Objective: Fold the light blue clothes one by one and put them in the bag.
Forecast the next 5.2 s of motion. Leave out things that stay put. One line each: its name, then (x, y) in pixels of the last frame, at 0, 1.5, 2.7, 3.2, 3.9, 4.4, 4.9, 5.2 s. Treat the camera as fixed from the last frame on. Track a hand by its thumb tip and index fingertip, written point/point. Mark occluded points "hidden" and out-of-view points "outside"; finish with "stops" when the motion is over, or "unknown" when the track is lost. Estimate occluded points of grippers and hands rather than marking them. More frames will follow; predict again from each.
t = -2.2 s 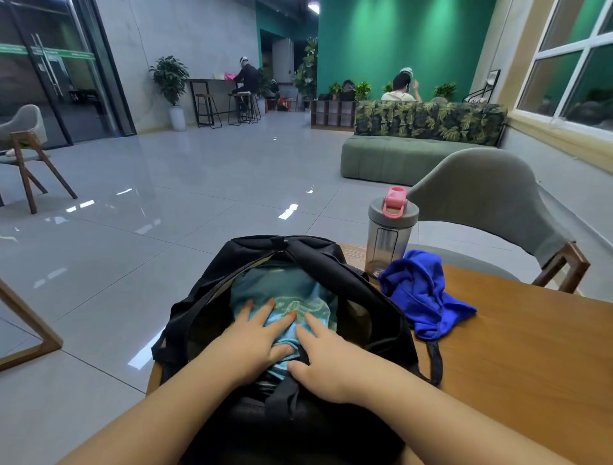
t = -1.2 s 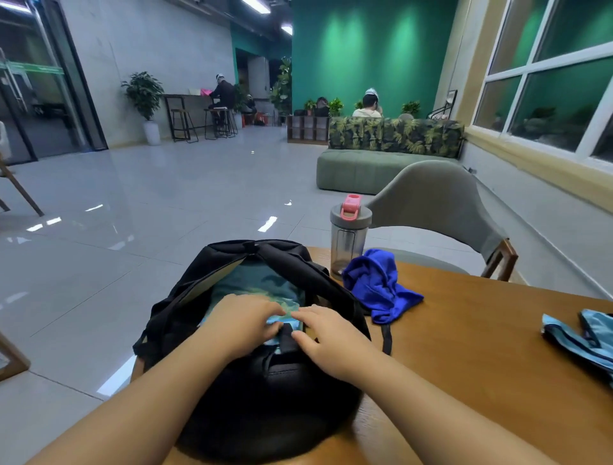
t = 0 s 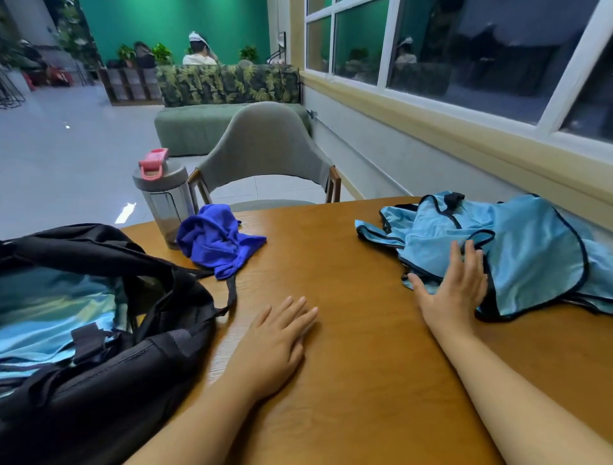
light blue vest with black trim: (527, 261) (429, 301) (307, 335) (283, 313) (289, 306) (299, 308) (258, 321) (308, 310)
left hand: (299, 341)/(314, 313) (281, 331)/(295, 326) (315, 358)/(312, 308) (222, 295)/(219, 315) (258, 289)/(265, 278) (304, 273)/(301, 254) (329, 294)/(331, 288) (317, 276)/(315, 270)
right hand: (409, 277)/(455, 243) (347, 306)/(338, 303) (345, 330)/(318, 312) (337, 299)/(357, 278) (362, 275)/(365, 283) (374, 239)/(357, 226) (354, 259)/(339, 255) (378, 241)/(372, 256)

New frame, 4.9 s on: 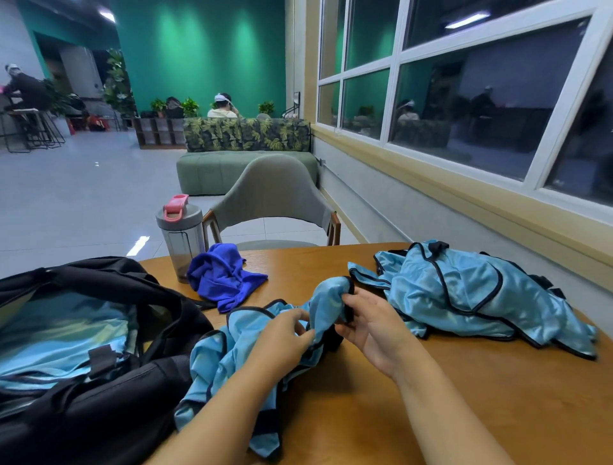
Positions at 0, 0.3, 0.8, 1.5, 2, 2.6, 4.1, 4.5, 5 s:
light blue vest with black trim: (251, 350) (297, 343) (279, 352) (239, 372) (248, 377) (273, 377) (287, 344) (269, 346) (278, 286)
left hand: (318, 329)/(319, 323) (307, 311)/(305, 306) (254, 289)/(263, 268) (245, 274)/(238, 288) (263, 297)/(270, 294) (292, 297)/(297, 297) (293, 262)/(300, 236) (271, 263)/(264, 230) (160, 65)/(159, 63)
right hand: (338, 297)/(326, 292) (361, 281)/(356, 295) (365, 259)/(356, 288) (251, 348)/(253, 277) (270, 300)/(263, 312) (312, 292)/(287, 266) (333, 270)/(329, 242) (358, 217)/(354, 221) (414, 30)/(416, 57)

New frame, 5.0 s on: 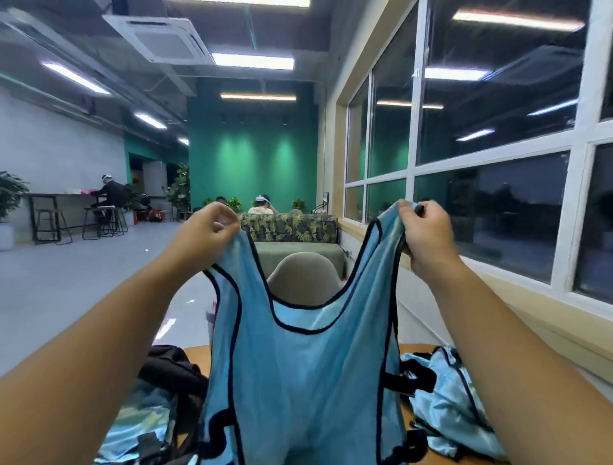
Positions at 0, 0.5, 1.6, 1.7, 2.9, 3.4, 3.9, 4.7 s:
light blue vest with black trim: (306, 383) (323, 392) (313, 439) (314, 443) (301, 439) (299, 441) (305, 437) (338, 408)
left hand: (241, 223)/(240, 221) (245, 268)/(273, 256) (313, 350)/(303, 354) (307, 350)/(298, 355) (306, 376)/(291, 361) (298, 382)/(291, 352) (305, 372)/(305, 347) (335, 304)/(332, 303)
right hand: (402, 199)/(405, 215) (380, 226)/(386, 234) (318, 344)/(311, 339) (311, 349)/(306, 340) (311, 365)/(299, 362) (330, 360)/(319, 362) (334, 355)/(324, 358) (377, 287)/(366, 292)

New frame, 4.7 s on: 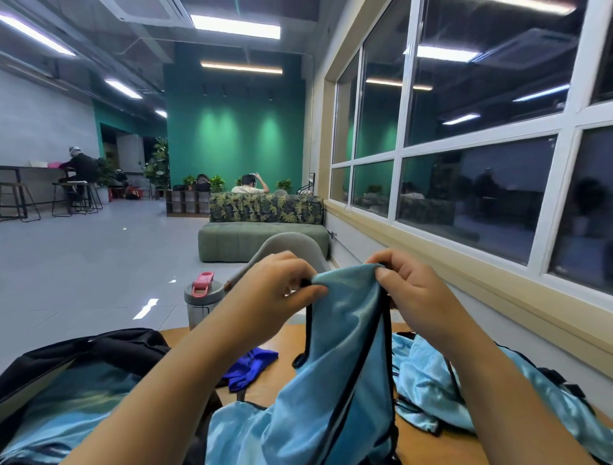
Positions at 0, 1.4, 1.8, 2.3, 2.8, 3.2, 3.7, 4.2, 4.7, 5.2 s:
light blue vest with black trim: (326, 398) (333, 377) (334, 379) (331, 405) (332, 405) (298, 346) (314, 327) (303, 260) (316, 284) (322, 304)
left hand: (324, 287)/(321, 287) (349, 277)/(351, 257) (359, 278)/(368, 267) (353, 342)/(335, 350) (319, 373)/(311, 373) (277, 245)/(273, 243) (290, 244)/(284, 243) (257, 104)/(256, 105) (276, 155)/(255, 137) (282, 112)/(269, 57)
right hand: (371, 270)/(359, 275) (370, 225)/(362, 235) (365, 231)/(355, 239) (372, 234)/(363, 243) (395, 232)/(383, 239) (397, 195)/(393, 209) (380, 119)/(382, 136) outside outside/(431, 35) outside

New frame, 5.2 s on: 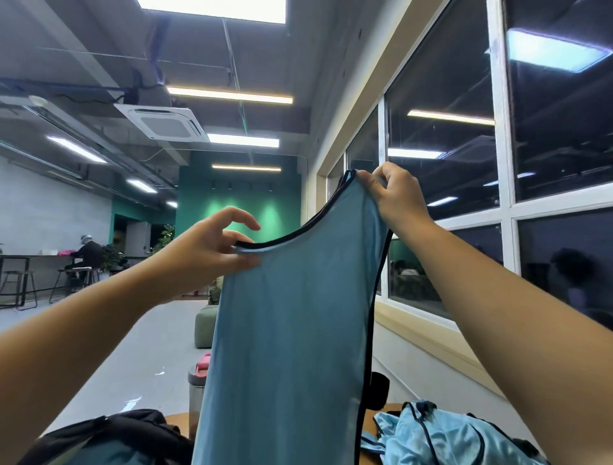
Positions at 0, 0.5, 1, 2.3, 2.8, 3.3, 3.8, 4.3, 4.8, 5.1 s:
light blue vest with black trim: (292, 360) (295, 443) (287, 462) outside outside outside outside outside outside outside
left hand: (268, 258)/(262, 233) (257, 360)/(249, 348) (248, 392)/(264, 398) outside/(270, 456) outside/(267, 459) outside/(266, 461) (247, 464)/(262, 458) (264, 455)/(265, 455) outside/(332, 464) outside
right hand: (356, 167)/(375, 187) (331, 275)/(352, 290) (325, 317)/(337, 331) (302, 395)/(308, 400) outside outside/(316, 455) (332, 458)/(324, 449) (340, 443)/(328, 443) (320, 440)/(323, 423) (320, 457)/(329, 438)

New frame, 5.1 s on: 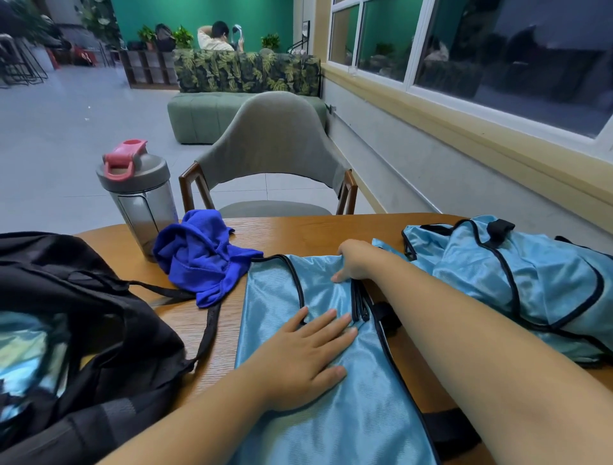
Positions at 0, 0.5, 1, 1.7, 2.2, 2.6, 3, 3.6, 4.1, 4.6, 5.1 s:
light blue vest with black trim: (335, 379) (334, 374) (324, 366) outside outside outside outside (338, 454) (332, 440) (334, 462) outside
left hand: (350, 370)/(360, 324) (350, 347)/(362, 314) (288, 261)/(283, 234) (296, 441)/(316, 398) outside/(345, 402) outside/(346, 409) (327, 462)/(345, 389) (313, 428)/(336, 373) (275, 338)/(279, 291) (274, 321)/(277, 308) outside
right hand: (330, 280)/(341, 256) (331, 250)/(340, 247) (339, 256)/(339, 251) (386, 379)/(367, 365) (363, 381)/(357, 344) (364, 358)/(381, 321) (366, 333)/(344, 297) (348, 334)/(362, 317) (339, 306)/(358, 300) (358, 317)/(360, 302) (430, 451)/(420, 438)

